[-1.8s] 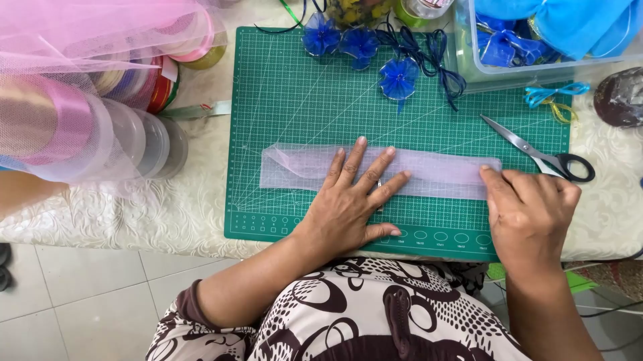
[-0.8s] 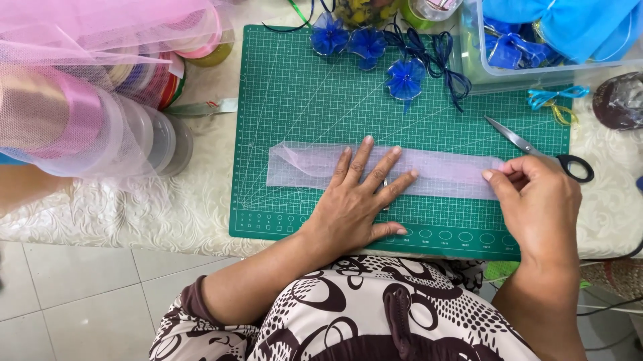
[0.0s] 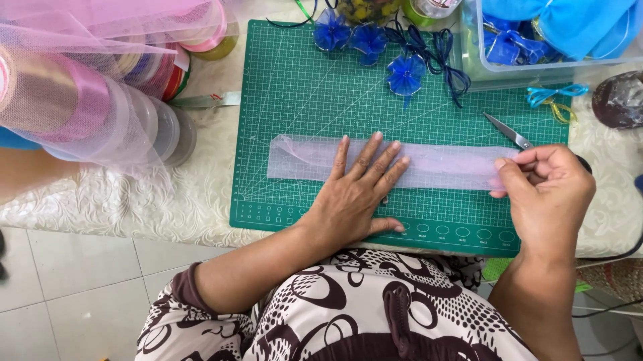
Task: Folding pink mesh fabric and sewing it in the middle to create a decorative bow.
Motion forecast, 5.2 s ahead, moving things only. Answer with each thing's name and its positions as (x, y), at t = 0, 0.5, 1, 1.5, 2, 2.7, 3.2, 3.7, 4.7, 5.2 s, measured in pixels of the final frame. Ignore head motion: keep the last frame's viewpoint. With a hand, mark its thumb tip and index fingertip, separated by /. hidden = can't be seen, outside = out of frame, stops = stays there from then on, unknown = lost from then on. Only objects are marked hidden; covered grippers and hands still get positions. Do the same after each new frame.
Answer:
pink mesh fabric strip: (396, 163) (396, 163) (397, 163) (393, 164) (395, 163) (358, 162) (341, 162) (353, 157) (365, 162) (365, 162)
left hand: (406, 232)/(410, 158) (405, 242)/(421, 166) (414, 250)/(430, 172) (413, 250)/(433, 176) (418, 257)/(435, 173) (406, 241)/(413, 165) (385, 219)/(379, 172) (384, 204)/(388, 160) (377, 215)/(375, 175) (375, 215)/(375, 177)
right hand: (498, 158)/(514, 161) (504, 152)/(518, 150) (504, 150)/(521, 148) (498, 151)/(510, 150) (493, 151)/(506, 157) (425, 150)/(431, 158) (389, 155)/(393, 154) (399, 163)/(390, 152) (394, 205)/(393, 201) (394, 196)/(392, 196)

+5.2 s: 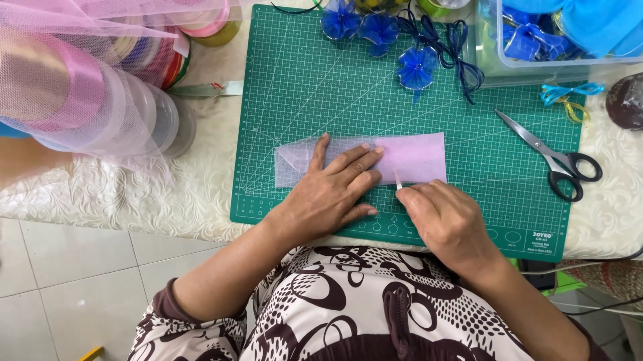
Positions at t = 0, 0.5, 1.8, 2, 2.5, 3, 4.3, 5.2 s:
pink mesh fabric strip: (372, 158) (372, 159) (372, 160) (371, 160) (371, 159) (367, 160) (360, 144) (336, 145)
small metal hair clip: (399, 183) (399, 183) (389, 194) (388, 190) (385, 188) (290, 113) stops
left hand: (381, 213)/(381, 174) (379, 206)/(381, 171) (379, 210)/(383, 174) (380, 210)/(382, 175) (379, 210)/(380, 176) (371, 186)/(378, 178) (365, 240)/(328, 189) (331, 178)/(334, 151)
right hand: (401, 195)/(398, 194) (399, 192)/(395, 190) (389, 218)/(394, 216) (388, 212)/(393, 209) (386, 207)/(388, 190) (415, 158)/(405, 135) (429, 136)/(434, 118) (411, 179)/(405, 143)

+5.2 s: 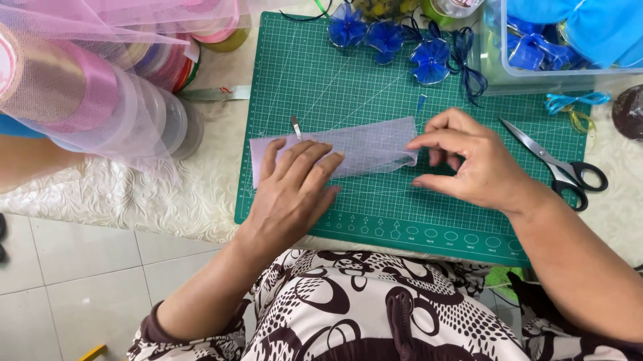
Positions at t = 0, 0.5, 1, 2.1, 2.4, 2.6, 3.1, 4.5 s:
pink mesh fabric strip: (342, 150) (351, 149) (350, 148) (333, 152) (331, 153) (331, 152) (350, 155) (341, 174)
left hand: (336, 182)/(339, 156) (365, 154)/(358, 126) (370, 147)/(356, 132) (413, 210)/(396, 138) (413, 209)/(395, 138) (414, 211)/(396, 138) (399, 176)/(407, 164) (337, 206)/(347, 175)
right hand: (415, 185)/(409, 150) (407, 149)/(410, 149) (406, 148)/(410, 151) (413, 136)/(414, 115) (408, 155)/(410, 136) (408, 156)/(412, 125) (425, 179)/(447, 139) (363, 235)/(355, 239)

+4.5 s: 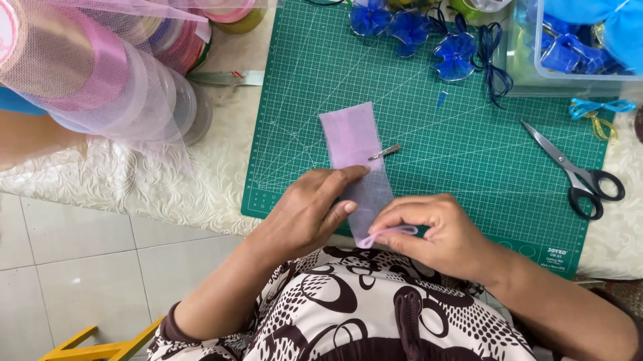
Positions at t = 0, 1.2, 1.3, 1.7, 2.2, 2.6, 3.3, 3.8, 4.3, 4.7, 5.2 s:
pink mesh fabric strip: (359, 170) (355, 156) (355, 156) (355, 156) (355, 150) (357, 155) (359, 154) (359, 160) (356, 147) (358, 142) (391, 145)
left hand: (354, 204)/(365, 171) (350, 168)/(342, 175) (350, 165)/(343, 172) (346, 165)/(340, 170) (361, 173)/(371, 180) (358, 169)/(371, 166) (356, 171)/(371, 159) (355, 171)/(374, 154) (366, 176)/(371, 180) (392, 202)/(389, 171) (390, 205)/(390, 164)
right hand: (379, 235)/(370, 238) (374, 169)/(369, 148) (372, 171)/(368, 146) (372, 174)/(373, 143) (370, 173)/(383, 157) (396, 174)/(395, 167) (385, 216)/(375, 167) (380, 221)/(371, 162) (376, 109)/(367, 90) (361, 111)/(350, 91) (447, 167)/(446, 124)

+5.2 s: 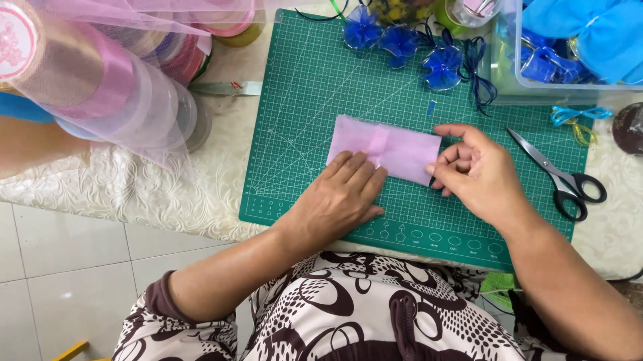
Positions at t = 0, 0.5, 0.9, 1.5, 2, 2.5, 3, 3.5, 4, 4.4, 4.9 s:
pink mesh fabric strip: (383, 151) (379, 143) (379, 141) (385, 139) (387, 141) (388, 144) (393, 152) (399, 152) (399, 151) (398, 151) (388, 149)
small metal hair clip: (378, 157) (378, 157) (378, 157) (378, 157) (378, 157) (378, 157) (380, 177) (381, 181) (381, 176) hidden hidden
left hand: (383, 210)/(382, 169) (383, 212)/(382, 171) (382, 209)/(386, 169) (378, 173)/(379, 153) (372, 164)/(371, 159) (374, 163)/(374, 153) (375, 155)/(377, 153) (383, 135)/(382, 143) (377, 136)/(378, 143) (379, 148)/(383, 151) (368, 147)/(380, 103)
right hand: (437, 172)/(434, 131) (391, 165)/(376, 157) (391, 161)/(378, 151) (385, 162)/(381, 150) (387, 167)/(379, 160) (386, 178)/(380, 173) (377, 202)/(378, 191) (375, 191)/(391, 194) (380, 184)/(384, 188) (378, 189)/(383, 175) (372, 188)/(380, 172)

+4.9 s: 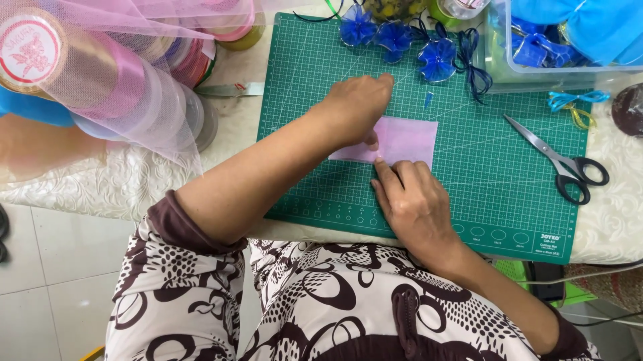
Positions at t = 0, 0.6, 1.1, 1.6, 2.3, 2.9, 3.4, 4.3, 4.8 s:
pink mesh fabric strip: (387, 140) (385, 141) (384, 140) (385, 131) (401, 124) (401, 125) (402, 119) (407, 119) (410, 116)
small metal hair clip: hidden hidden hidden (388, 162) (411, 155) (410, 157) (408, 159) (411, 154) (414, 148)
left hand: (369, 141)/(378, 97) (376, 146)/(377, 123) (380, 133)/(376, 125) (380, 120)/(377, 123) (385, 123)/(388, 123) (379, 125)/(380, 127) (377, 117)/(377, 121) (381, 122)/(379, 127) (382, 122)/(379, 124)
right hand: (373, 179)/(379, 163) (376, 177)/(379, 164) (377, 175)/(380, 159) (388, 180)/(403, 178) (416, 166)/(408, 161) (417, 168)/(411, 163) (418, 167)/(411, 165) (420, 162)/(413, 160) (425, 161)/(418, 160)

